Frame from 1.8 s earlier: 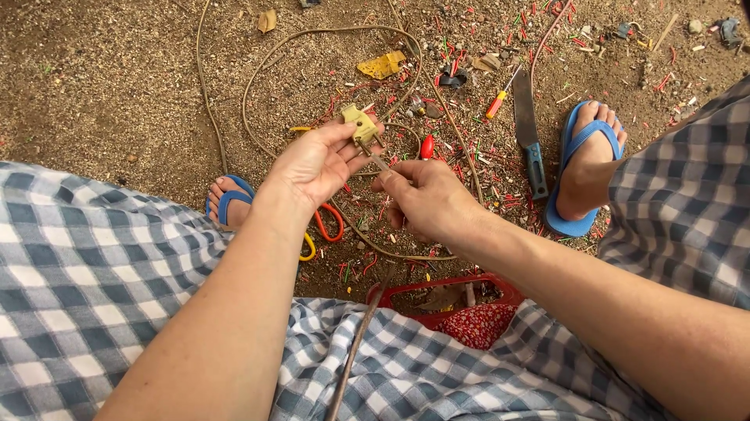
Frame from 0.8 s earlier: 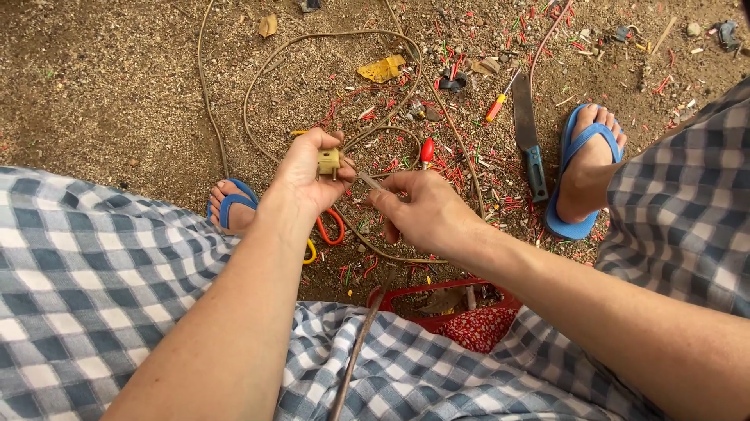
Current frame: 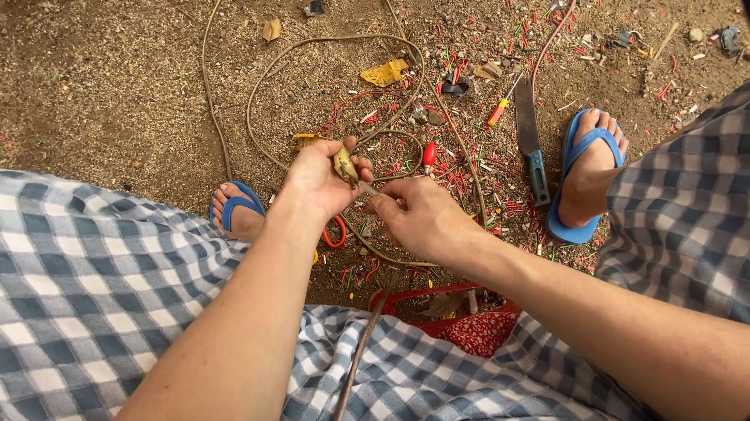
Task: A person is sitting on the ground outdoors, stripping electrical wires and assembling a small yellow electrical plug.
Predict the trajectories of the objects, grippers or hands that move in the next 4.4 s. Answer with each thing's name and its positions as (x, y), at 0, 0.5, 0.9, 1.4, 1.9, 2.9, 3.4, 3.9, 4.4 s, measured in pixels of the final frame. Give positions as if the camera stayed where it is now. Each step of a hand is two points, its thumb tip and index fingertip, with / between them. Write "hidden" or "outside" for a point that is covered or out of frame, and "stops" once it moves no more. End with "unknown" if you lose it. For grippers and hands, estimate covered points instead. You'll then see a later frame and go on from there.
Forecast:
brown-handled metal screwdriver: (375, 194) (378, 192) (380, 191) (378, 183) (377, 184) (394, 178) (388, 182) (390, 187) (404, 196)
left hand: (334, 144)/(351, 138) (335, 146)/(348, 136) (334, 139)/(349, 126) (334, 139)/(345, 123) (330, 136)/(342, 121) (350, 141)/(352, 117) (362, 145)/(367, 120) (357, 143)/(362, 127) (350, 145)/(362, 130)
right hand: (383, 201)/(375, 208) (388, 202)/(383, 200) (385, 201)/(384, 202) (383, 194)/(376, 196) (386, 192)/(379, 194) (398, 185)/(395, 212) (398, 185)/(386, 210) (395, 197)/(395, 216) (400, 183)/(380, 207)

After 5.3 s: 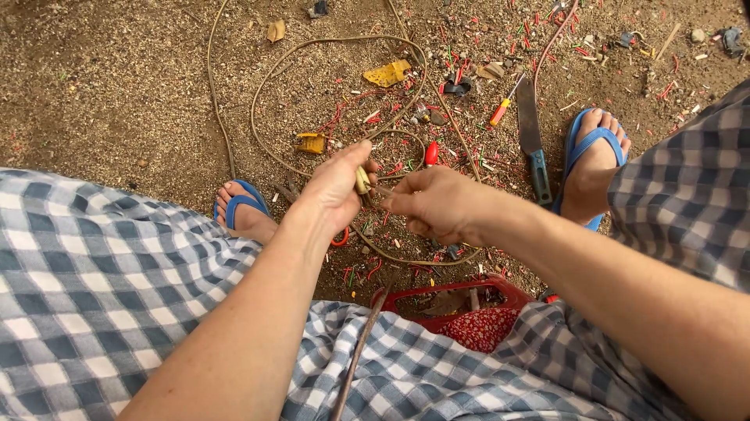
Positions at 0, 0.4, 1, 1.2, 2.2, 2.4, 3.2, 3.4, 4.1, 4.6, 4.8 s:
small yellow electrical plug: (362, 180) (358, 185) (357, 185) (353, 186) (358, 195) (360, 195) (356, 194) (368, 199) (384, 191) stops
brown-handled metal screwdriver: (390, 195) (388, 218) (398, 220) (396, 228) (402, 229) (394, 229) (382, 232) (389, 228) (406, 229) (412, 231) (418, 228)
left hand: (362, 144)/(371, 147) (373, 182)/(370, 197) (369, 185)/(374, 204) (367, 185)/(370, 202) (345, 142)/(353, 170) (339, 152)/(348, 172) (328, 158)/(349, 171) (355, 153)/(371, 171) (359, 142)/(387, 168) (369, 150)/(399, 172) (379, 143)/(403, 172)
right hand: (389, 202)/(389, 211) (392, 225)/(387, 232) (393, 213)/(386, 232) (387, 221)/(384, 225) (391, 214)/(376, 185) (382, 215)/(371, 187) (380, 208)/(375, 196) (386, 214)/(376, 199) (405, 211)/(396, 197) (406, 212)/(399, 190) (413, 204)/(401, 188)

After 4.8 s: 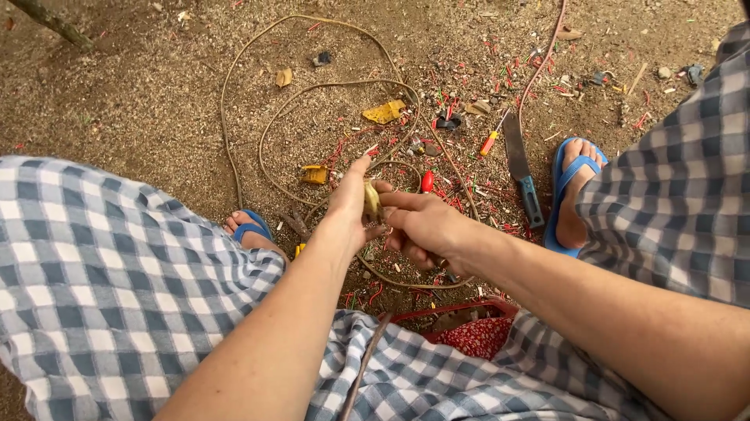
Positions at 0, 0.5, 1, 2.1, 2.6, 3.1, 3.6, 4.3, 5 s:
small yellow electrical plug: (371, 201) (367, 206) (369, 216) hidden hidden hidden (384, 212) (379, 207) (372, 209)
brown-handled metal screwdriver: (400, 234) (440, 234) (433, 244) (423, 240) (429, 232) (433, 227) (435, 231) (426, 233) (426, 228)
left hand: (366, 161)/(387, 187) (392, 160)/(379, 193) (387, 184)/(379, 190) (386, 182)/(378, 201) (383, 183)/(384, 203) (384, 184)/(386, 199) (388, 187)/(388, 205) (380, 174)/(384, 194) (387, 161)/(391, 184)
right hand: (394, 211)/(385, 200) (402, 214)/(397, 219) (400, 221)/(386, 229) (389, 223)/(385, 226) (389, 215)/(394, 225) (390, 213)/(401, 221) (392, 216)/(400, 225) (396, 213)/(388, 206) (396, 212)/(377, 196)

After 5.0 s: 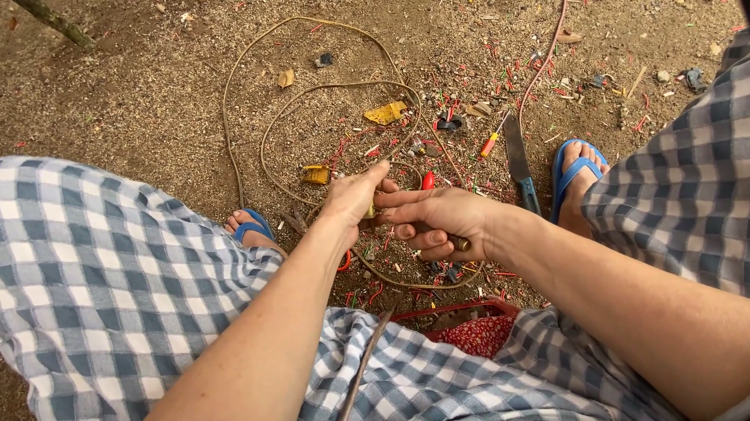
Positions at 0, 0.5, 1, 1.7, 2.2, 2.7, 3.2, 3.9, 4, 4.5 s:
small yellow electrical plug: (369, 210) hidden hidden hidden (360, 204) (403, 219) (407, 211) (412, 199) (411, 199) (405, 193)
brown-handled metal screwdriver: (423, 229) (415, 241) (407, 259) (404, 249) (451, 233) (439, 226) (442, 207) stops
left hand: (384, 163)/(388, 185) (372, 186)/(380, 200) (365, 196)/(370, 209) (366, 197)/(371, 209) (372, 181)/(372, 184) (405, 205)/(408, 202) (423, 187)/(423, 189) (418, 173)/(415, 181) (420, 171)/(410, 180) (415, 165)/(403, 180)
right hand: (393, 213)/(374, 197) (384, 221)/(373, 206) (376, 231)/(370, 215) (375, 225)/(368, 214) (436, 208)/(431, 215) (408, 221)/(414, 213) (412, 207)/(426, 204) (413, 187)/(423, 192) (414, 187)/(419, 195) (417, 183)/(414, 196)

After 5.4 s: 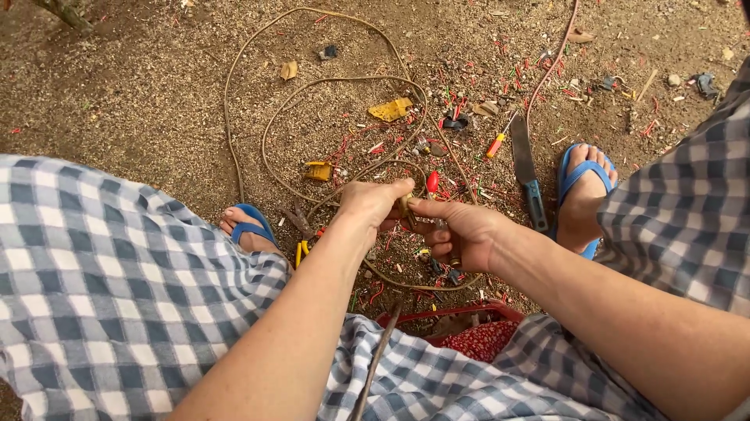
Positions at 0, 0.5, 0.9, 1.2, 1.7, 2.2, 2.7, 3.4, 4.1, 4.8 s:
brown-handled metal screwdriver: (446, 232) (446, 235) (447, 222) (443, 221) (440, 229) (436, 233) (433, 229) (431, 227) (431, 230) (428, 234)
left hand: (411, 182)/(402, 194) (412, 189)/(403, 197) (423, 200)/(404, 200) (407, 199)/(401, 199) (410, 192)/(394, 191) (403, 181)/(401, 194) (406, 180)/(404, 194) (410, 180)/(406, 188) (403, 179)/(397, 193) (399, 185)/(391, 200)
right hand: (415, 196)/(418, 211) (416, 208)/(421, 216) (413, 217)/(425, 214) (412, 211)/(418, 209) (415, 206)/(417, 210) (410, 187)/(415, 212) (413, 188)/(414, 211) (414, 179)/(414, 208) (408, 187)/(413, 211) (400, 198)/(407, 214)

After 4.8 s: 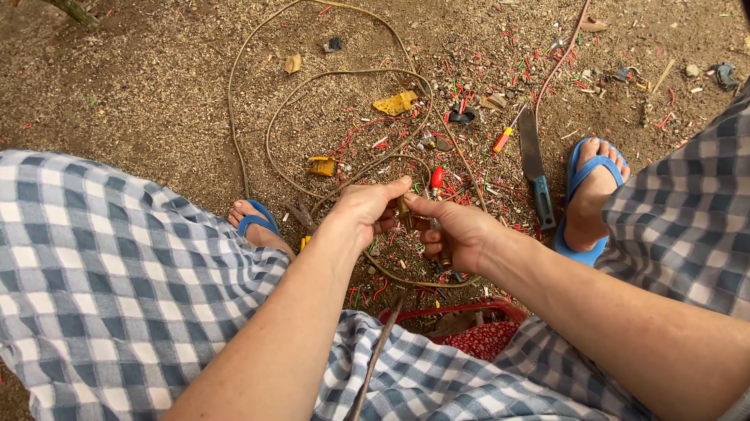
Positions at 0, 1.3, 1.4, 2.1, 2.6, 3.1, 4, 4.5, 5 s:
left hand: (409, 181)/(401, 196) (406, 174)/(399, 192) (405, 175)/(398, 191) (406, 182)/(402, 196) (403, 183)/(398, 202) (396, 186)/(395, 198) (404, 191)/(401, 193) (401, 194)/(400, 193) (403, 182)/(396, 187)

